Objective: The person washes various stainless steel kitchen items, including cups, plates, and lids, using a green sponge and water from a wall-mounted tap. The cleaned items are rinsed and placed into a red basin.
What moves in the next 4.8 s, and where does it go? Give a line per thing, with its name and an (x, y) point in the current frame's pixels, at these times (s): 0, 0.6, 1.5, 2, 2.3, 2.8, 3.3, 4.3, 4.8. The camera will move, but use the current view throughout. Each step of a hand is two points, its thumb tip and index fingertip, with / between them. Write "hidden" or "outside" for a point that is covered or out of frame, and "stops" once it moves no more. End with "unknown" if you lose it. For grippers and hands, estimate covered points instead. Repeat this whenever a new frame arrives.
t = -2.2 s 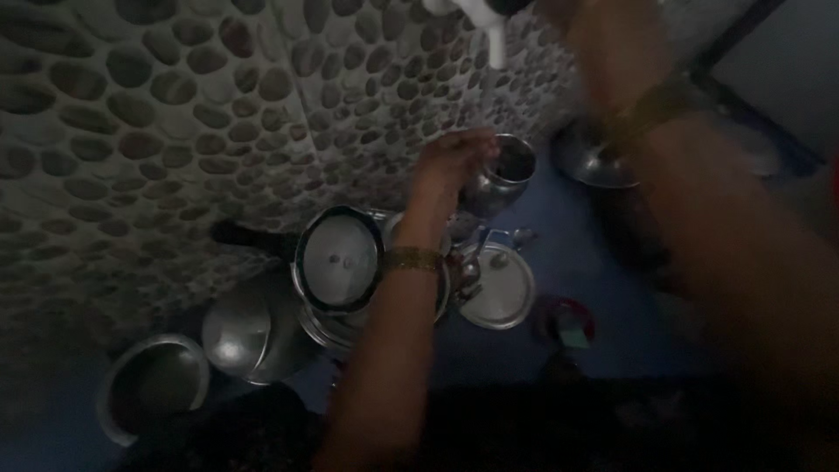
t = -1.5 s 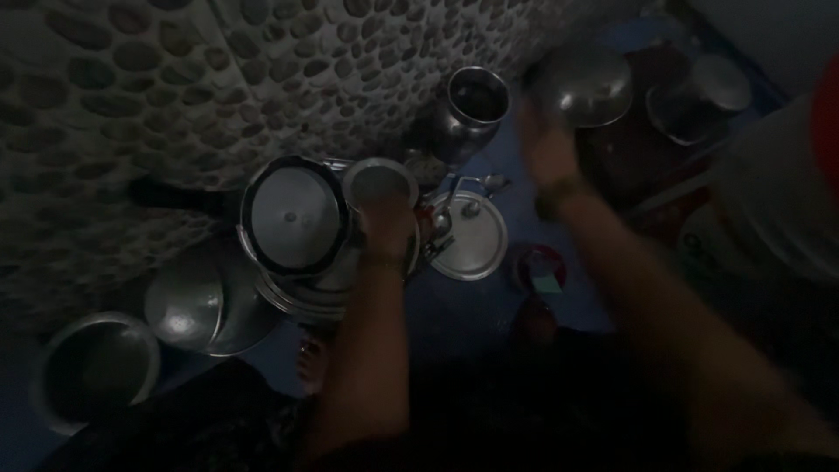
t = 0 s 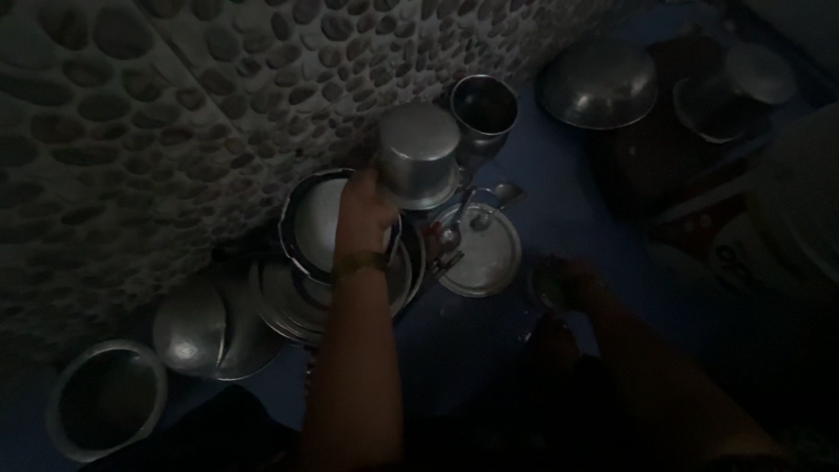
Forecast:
small steel pot with flared rim: (419, 155) (437, 157) (493, 182) (563, 208) (532, 207) (515, 208) (528, 221) (538, 189) (528, 197)
blue scrubbing cloth: (548, 281) (559, 234) hidden hidden hidden hidden hidden hidden hidden
left hand: (395, 180)/(386, 161) (393, 144)/(408, 140) (457, 113)/(470, 115) (518, 124)/(543, 138) (472, 124)/(515, 165) (495, 121)/(512, 135) (508, 139)/(525, 163) (503, 129)/(508, 170) (486, 114)/(497, 137)
right hand: (544, 288)/(547, 285) (559, 262)/(566, 247) (472, 180)/(506, 134) (529, 191)/(557, 160) (490, 211)/(507, 157) (498, 233)/(521, 192) (502, 220)/(539, 181) (519, 203)/(548, 168) (490, 208)/(531, 152)

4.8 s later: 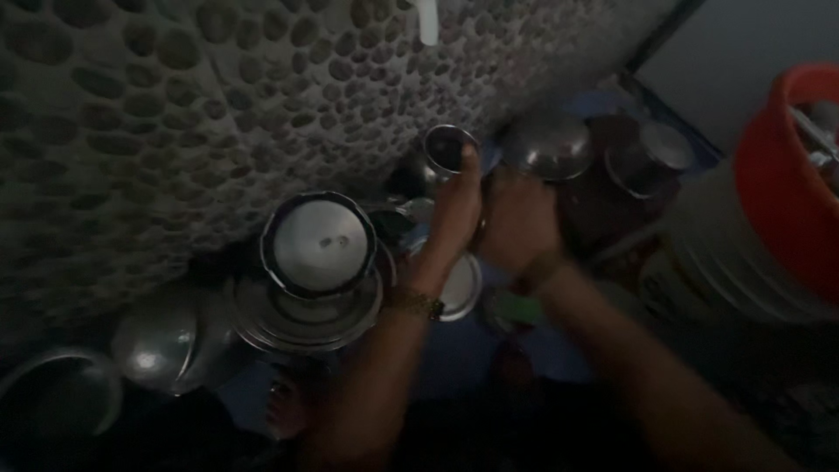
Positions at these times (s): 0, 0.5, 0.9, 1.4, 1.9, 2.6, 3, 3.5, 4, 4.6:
small steel pot with flared rim: (501, 210) (487, 219) (482, 230) (499, 215) (490, 213) (478, 213) (471, 196) (482, 192) (488, 184) (486, 171)
blue scrubbing cloth: hidden hidden hidden hidden hidden (485, 185) (480, 179) (533, 157) hidden hidden
left hand: (468, 148)/(473, 171) (454, 153)/(471, 180) (450, 151)/(485, 177) (478, 161)/(476, 178) (462, 154)/(463, 195) (461, 155)/(464, 178) (451, 153)/(455, 179) (450, 164)/(462, 168) (433, 154)/(450, 150) (430, 157)/(446, 130)
right hand: (468, 226)/(501, 182) (458, 243)/(471, 192) (463, 225)/(512, 171) (481, 206)/(499, 165) (474, 227)/(504, 181) (467, 224)/(491, 184) (457, 207)/(478, 162) (519, 147)/(500, 165) (547, 151)/(528, 154) (516, 159)/(504, 155)

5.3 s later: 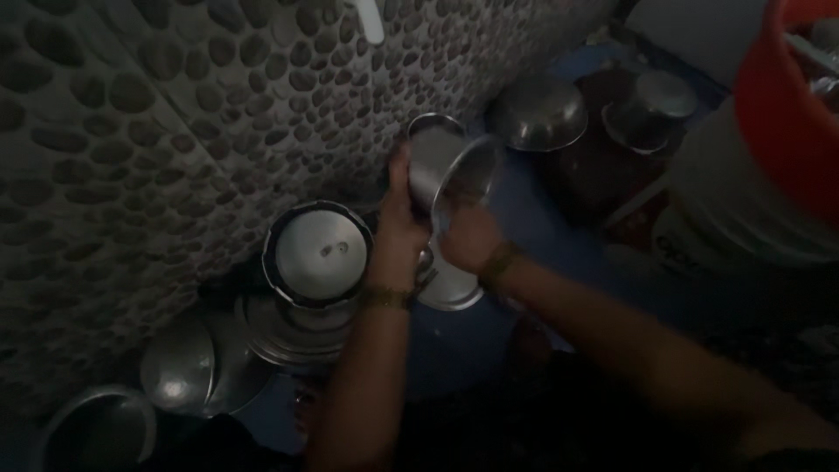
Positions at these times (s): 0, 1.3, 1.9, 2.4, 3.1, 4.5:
small steel pot with flared rim: (452, 176) (459, 175) (450, 193) (452, 185) (436, 176) (459, 194)
blue scrubbing cloth: hidden (468, 170) (461, 200) (459, 188) (454, 164) hidden
left hand: (400, 152)/(433, 149) (420, 169)/(421, 148) (405, 160)/(433, 162) (422, 167)/(423, 153) (392, 169)/(405, 160) (408, 170)/(435, 171)
right hand: (445, 232)/(448, 208) (445, 218)/(455, 204) (460, 238)/(440, 214) (434, 222)/(461, 208) (457, 160)/(459, 152) (446, 215)/(440, 210)

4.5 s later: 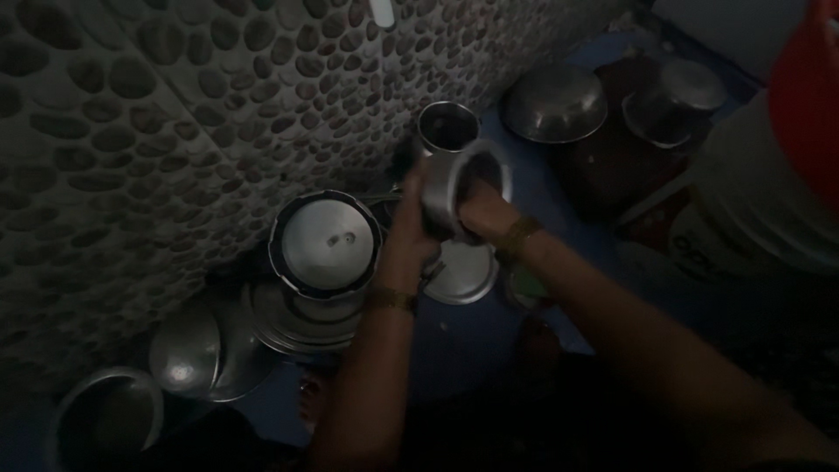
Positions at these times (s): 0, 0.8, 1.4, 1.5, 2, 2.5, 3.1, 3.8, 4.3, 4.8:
small steel pot with flared rim: (465, 191) (522, 228) stops
blue scrubbing cloth: hidden hidden hidden hidden hidden hidden hidden (515, 151) (594, 107) (589, 119)
steel spoon: hidden hidden hidden hidden hidden hidden (441, 213) (503, 146) (576, 145) (578, 146)
left hand: (414, 166)/(441, 167) (432, 222)/(440, 228) (429, 219)/(435, 224) (429, 220)/(435, 223) (440, 231)/(442, 232) (434, 220)/(440, 223) (426, 197)/(430, 203) (487, 168)/(493, 174) (579, 176)/(569, 175) (565, 175)/(561, 188)
right hand: (451, 212)/(445, 207) (499, 243)/(513, 238) (453, 243)/(459, 235) (452, 246)/(460, 241) (448, 257)/(457, 252) (449, 246)/(452, 238) (457, 199)/(449, 190) (517, 161)/(518, 149) (581, 160)/(595, 119) (575, 150)/(579, 122)

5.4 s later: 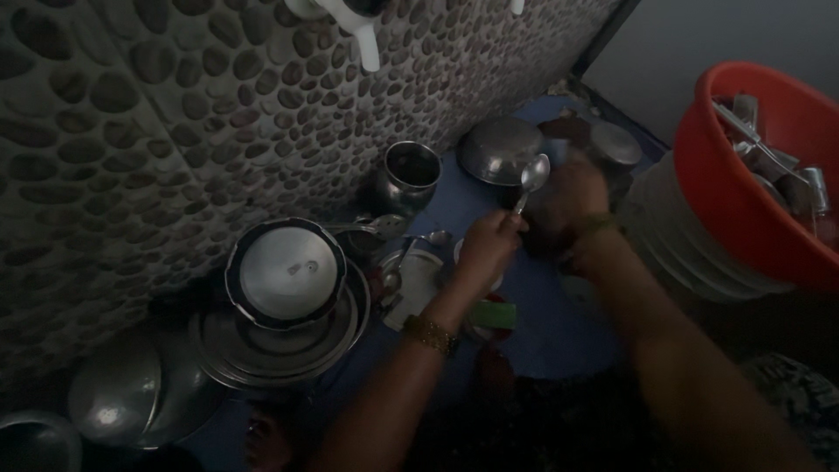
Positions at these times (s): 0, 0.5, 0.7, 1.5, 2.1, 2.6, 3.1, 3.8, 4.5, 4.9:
blue scrubbing cloth: (561, 160) (495, 180) (500, 187) (484, 200) (458, 221) hidden hidden hidden (475, 209) (509, 220)
steel spoon: (530, 184) (493, 197) (496, 203) (477, 191) (428, 207) hidden hidden hidden hidden hidden
steel serving spoon: (396, 270) (396, 270) (396, 270) (396, 270) (396, 270) (396, 270) (396, 270) (398, 276) (421, 223) (514, 206)
left hand: (516, 213)/(522, 230) (492, 211)/(496, 224) (496, 224)/(501, 230) (425, 182)/(442, 192) (433, 205)/(433, 204) (437, 251)/(433, 255) (390, 242)/(395, 241) (386, 255)/(384, 252) (417, 223)/(423, 232) (505, 245)/(514, 227)
right hand: (548, 189)/(554, 182) (508, 201)/(510, 188) (497, 208)/(505, 191) (489, 197)/(480, 212) (453, 254)/(440, 217) (494, 290)/(491, 273) (417, 275)/(419, 276) (420, 289)/(410, 279) (452, 226)/(455, 219) (507, 188)/(504, 169)

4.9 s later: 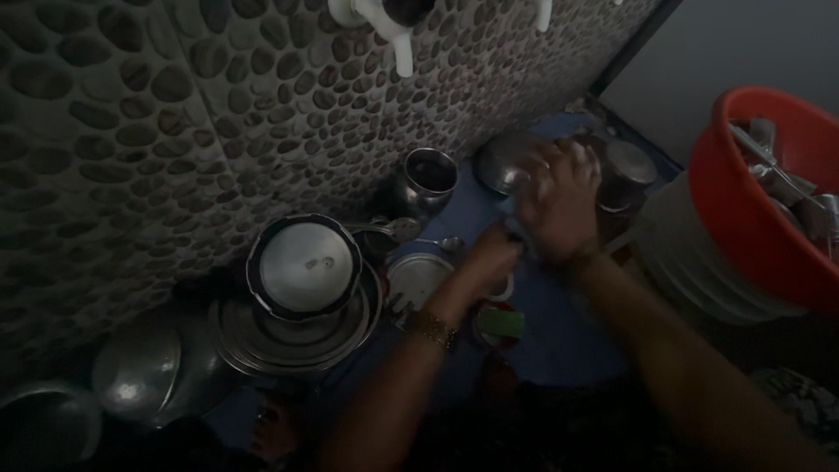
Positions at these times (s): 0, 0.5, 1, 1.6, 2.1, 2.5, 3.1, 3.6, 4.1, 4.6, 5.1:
blue scrubbing cloth: (524, 220) (520, 224) (559, 189) (531, 199) (539, 198) (493, 219) (473, 233) (484, 250) (452, 247) (430, 235) (509, 181)
steel serving spoon: (527, 210) (522, 230) (535, 215) (522, 236) (532, 231) (481, 195) (435, 193) hidden hidden hidden hidden
long perforated steel skimmer: (393, 228) (393, 228) (393, 228) (393, 228) (393, 228) (393, 228) (393, 228) (393, 228) (393, 228) (381, 217) (462, 190)
left hand: (518, 246)/(526, 230) (518, 256)/(515, 255) (522, 231)/(523, 242) (515, 263)/(506, 261) (520, 250)/(517, 253) (480, 232)/(477, 218) (429, 179)/(432, 180) (437, 227)/(432, 235) (400, 253)/(398, 253) (391, 225)/(392, 222) (446, 223)/(443, 221)
right hand: (524, 190)/(521, 171) (520, 196)/(536, 202) (570, 171)/(571, 191) (507, 214)/(518, 214) (519, 196)/(533, 205) (480, 214)/(482, 229) (464, 227)/(462, 237) (487, 272)/(499, 266) (455, 259)/(458, 252) (432, 254)/(439, 248) (492, 177)/(512, 178)

